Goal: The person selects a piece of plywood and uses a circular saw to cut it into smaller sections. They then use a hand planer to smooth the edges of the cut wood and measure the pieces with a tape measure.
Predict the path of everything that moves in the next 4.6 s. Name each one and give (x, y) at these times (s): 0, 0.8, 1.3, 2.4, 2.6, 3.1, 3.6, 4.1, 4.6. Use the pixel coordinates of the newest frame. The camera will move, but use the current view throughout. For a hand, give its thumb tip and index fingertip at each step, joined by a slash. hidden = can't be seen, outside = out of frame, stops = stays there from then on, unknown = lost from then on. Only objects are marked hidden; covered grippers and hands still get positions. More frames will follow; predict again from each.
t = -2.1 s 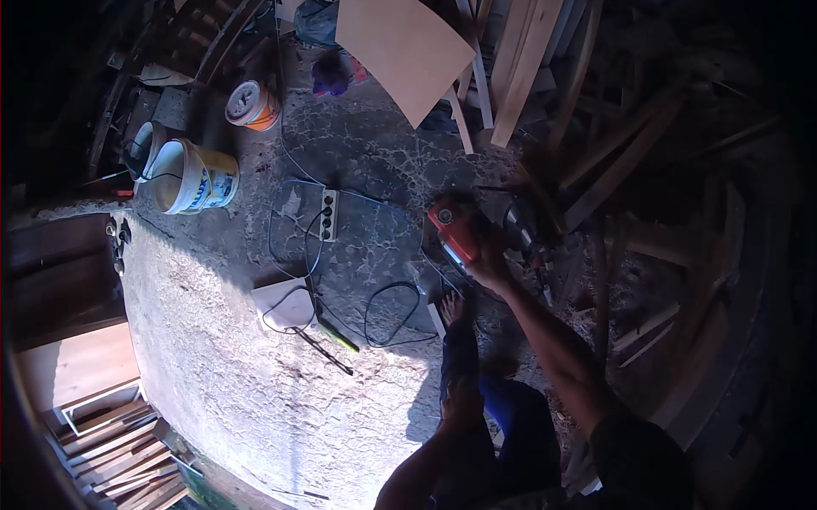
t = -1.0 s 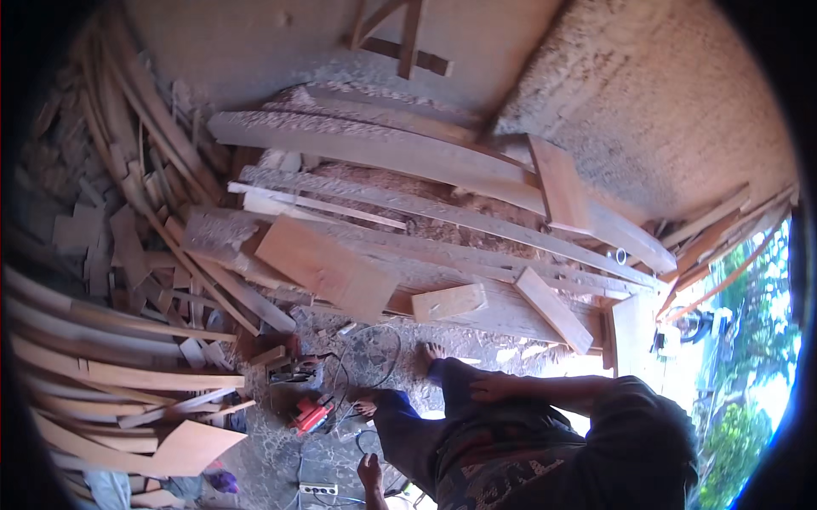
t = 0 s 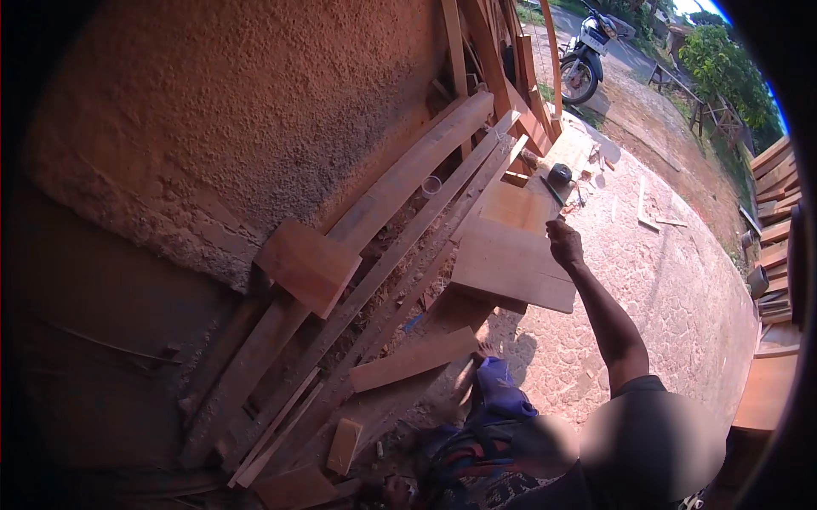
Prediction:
tape measure with yellow blade: (559, 175) (562, 172) (508, 184) (349, 509) outside (346, 502) stops
dark green pencil: (551, 191) hidden hidden hidden (319, 484) (309, 466) stops
left hand: (404, 473)/(401, 469) (436, 443)/(429, 443) (430, 417)/(406, 412) (362, 496)/(358, 494) (367, 501)/(368, 500) (356, 489)/(360, 487) stops
right hand: (549, 231)/(545, 227) (559, 172)/(563, 163) (503, 175)/(499, 175) (352, 491)/(353, 487) (338, 482)/(342, 479) (331, 461)/(335, 459) stops

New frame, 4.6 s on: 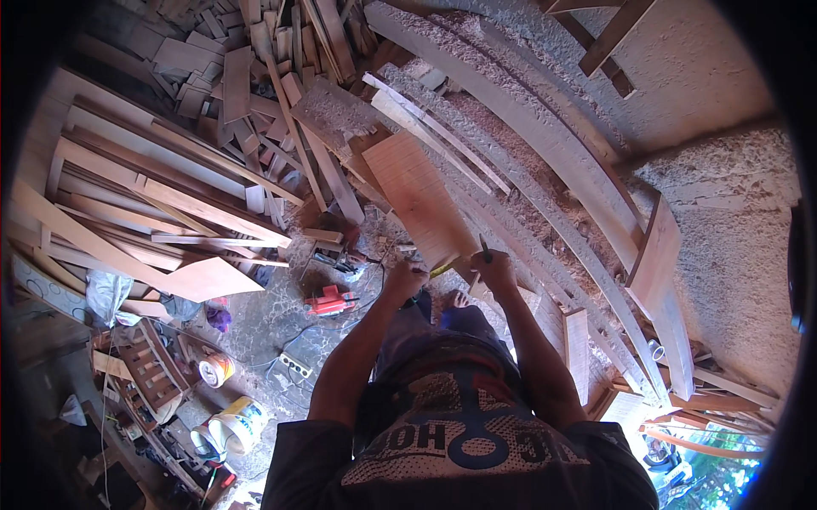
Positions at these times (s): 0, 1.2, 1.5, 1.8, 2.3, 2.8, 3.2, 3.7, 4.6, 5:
dark green pencil: (485, 249) (476, 248) (477, 247) (480, 256) (475, 264) (467, 264) (474, 256) (495, 237) (520, 233) (526, 233)
right hand: (474, 260)/(474, 260) (466, 256)/(469, 259) (467, 257)/(470, 259) (477, 268)/(481, 252) (477, 286)/(474, 263) (477, 277)/(470, 262) (468, 264)/(476, 260) (477, 250)/(487, 248) (503, 239)/(509, 241) (509, 238)/(516, 240)

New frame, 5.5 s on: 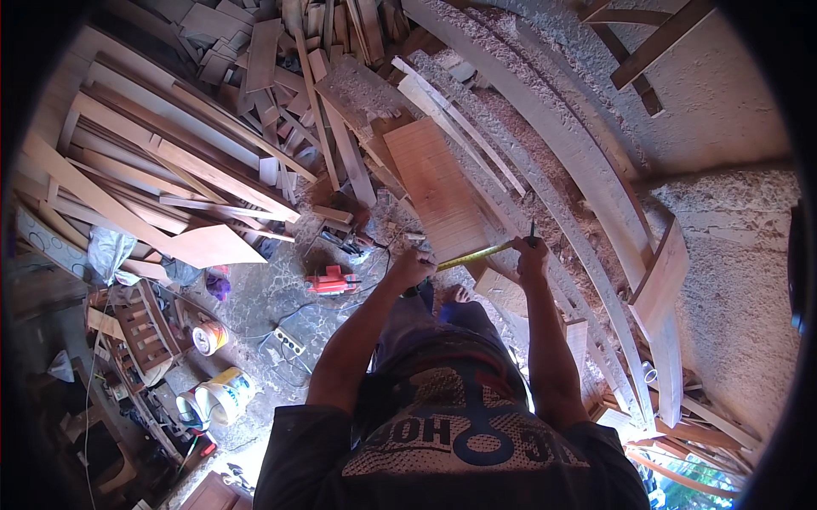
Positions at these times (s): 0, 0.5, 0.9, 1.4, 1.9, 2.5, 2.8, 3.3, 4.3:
dark green pencil: (532, 233) (519, 249) (492, 260) (494, 261) (485, 262) (483, 261) (482, 258) (476, 255) (475, 252)
right hand: (516, 238)/(520, 240) (516, 253)/(518, 244) (492, 270)/(494, 257) (496, 270)/(496, 259) (482, 274)/(482, 262) (484, 273)/(481, 261) (486, 278)/(478, 258) (484, 279)/(477, 262) (486, 276)/(483, 258)

